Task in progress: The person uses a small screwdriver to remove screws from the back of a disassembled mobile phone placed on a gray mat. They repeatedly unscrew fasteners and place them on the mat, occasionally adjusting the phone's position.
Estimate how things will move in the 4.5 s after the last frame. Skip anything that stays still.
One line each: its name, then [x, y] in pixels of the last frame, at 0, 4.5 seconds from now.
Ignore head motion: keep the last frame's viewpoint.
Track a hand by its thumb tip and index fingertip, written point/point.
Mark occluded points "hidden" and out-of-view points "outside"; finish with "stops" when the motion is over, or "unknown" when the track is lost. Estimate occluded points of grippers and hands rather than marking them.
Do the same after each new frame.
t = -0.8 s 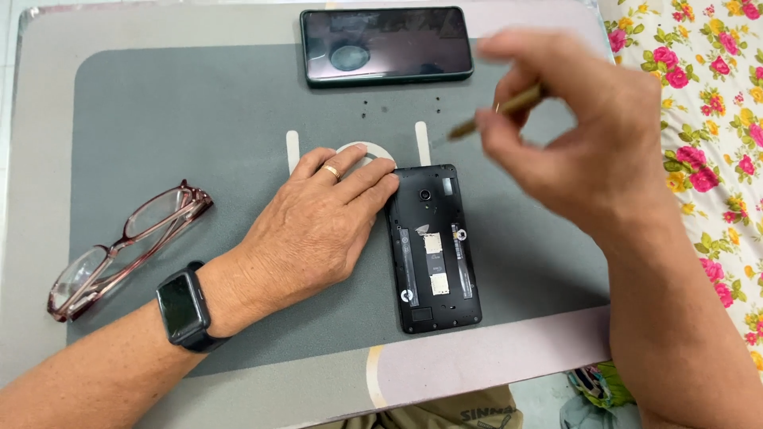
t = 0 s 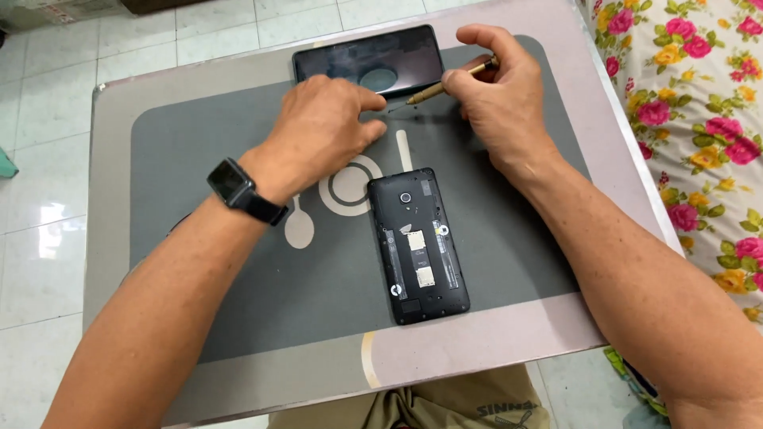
small gold screwdriver: [446, 83] [509, 148]
left hand: [382, 125]/[383, 102] [346, 206]/[370, 185]
right hand: [450, 76]/[452, 37] [528, 96]/[528, 112]

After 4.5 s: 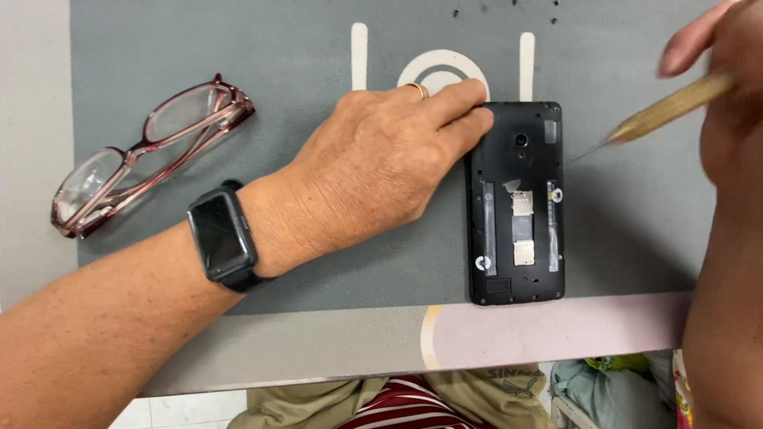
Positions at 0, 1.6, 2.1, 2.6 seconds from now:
left hand: [431, 139]/[476, 118] [413, 111]/[462, 104] [416, 105]/[448, 113] [464, 152]/[521, 141]

